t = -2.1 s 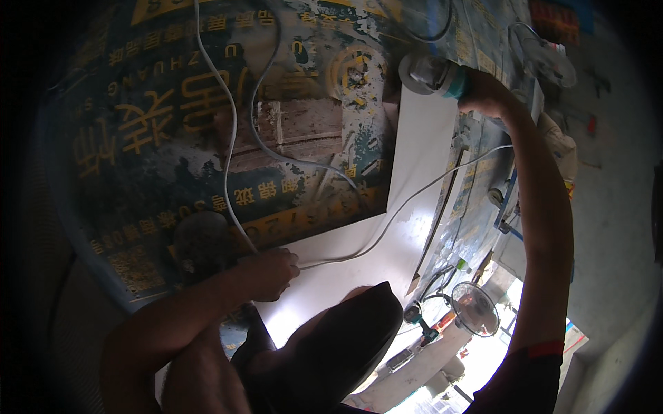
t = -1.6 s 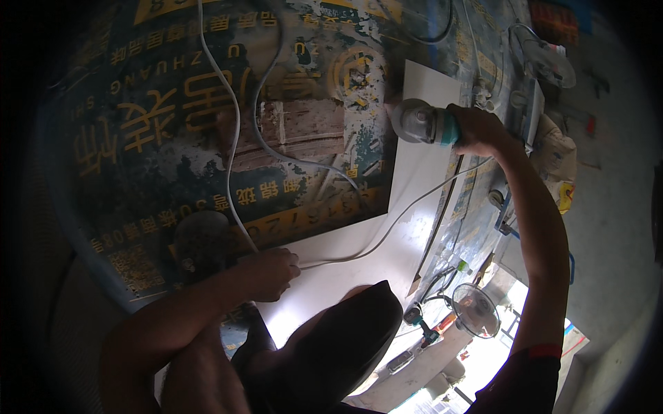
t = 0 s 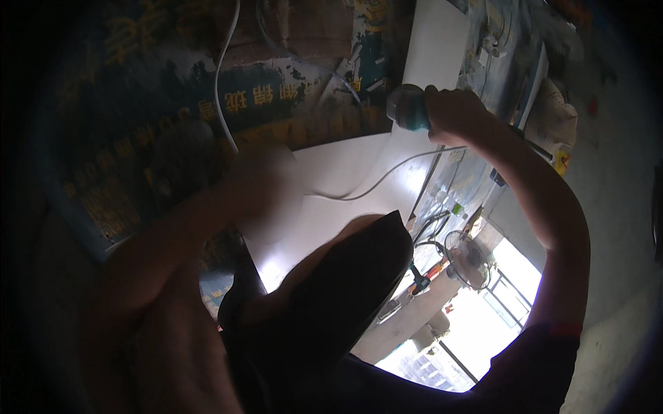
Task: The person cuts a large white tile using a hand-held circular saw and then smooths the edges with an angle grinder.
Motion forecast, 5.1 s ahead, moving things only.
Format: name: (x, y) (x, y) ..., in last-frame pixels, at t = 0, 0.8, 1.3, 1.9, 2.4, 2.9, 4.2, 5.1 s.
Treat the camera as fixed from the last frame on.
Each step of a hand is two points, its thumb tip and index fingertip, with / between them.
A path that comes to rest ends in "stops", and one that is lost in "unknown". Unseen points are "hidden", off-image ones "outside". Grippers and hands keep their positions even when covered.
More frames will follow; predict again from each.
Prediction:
green angle grinder: (416, 109) (409, 117) (417, 92) (478, 121) (477, 148) (400, 41) hidden hidden
left hand: (281, 194)/(282, 186) (274, 207)/(282, 189) (273, 211)/(279, 190) (248, 248)/(246, 231) (260, 190)/(263, 158) (322, 160)/(310, 64) unknown
right hand: (445, 128)/(440, 102) (439, 139)/(429, 111) (450, 118)/(442, 86) (473, 137)/(474, 120) (496, 159)/(483, 130) (437, 25)/(404, 11) (335, 167)/(332, 158) (370, 228)/(366, 200)

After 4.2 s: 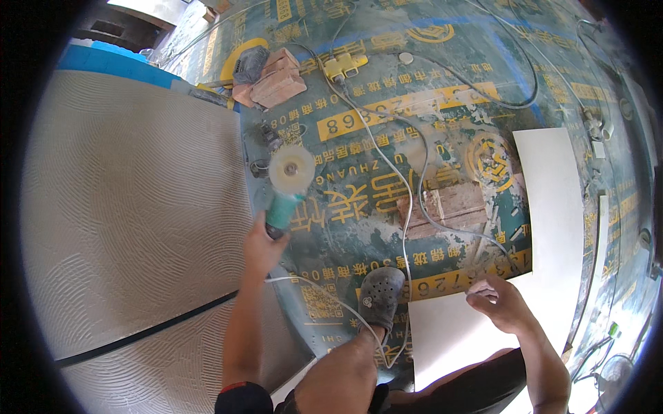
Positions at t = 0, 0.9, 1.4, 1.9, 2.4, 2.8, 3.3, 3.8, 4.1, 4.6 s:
green angle grinder: (283, 205) (299, 216) (299, 216) hidden hidden hidden hidden hidden hidden hidden
large white L-shaped tile: (544, 290) (544, 290) (530, 326) (525, 356) (534, 412) hidden hidden hidden hidden hidden
left hand: (286, 236)/(268, 216) (346, 255)/(337, 239) (429, 299)/(425, 287) (444, 288)/(440, 282) (481, 347)/(478, 338) unknown
right hand: (468, 300)/(472, 295) (478, 337)/(485, 321) (390, 413)/(398, 389) outside/(400, 413) outside outside unknown

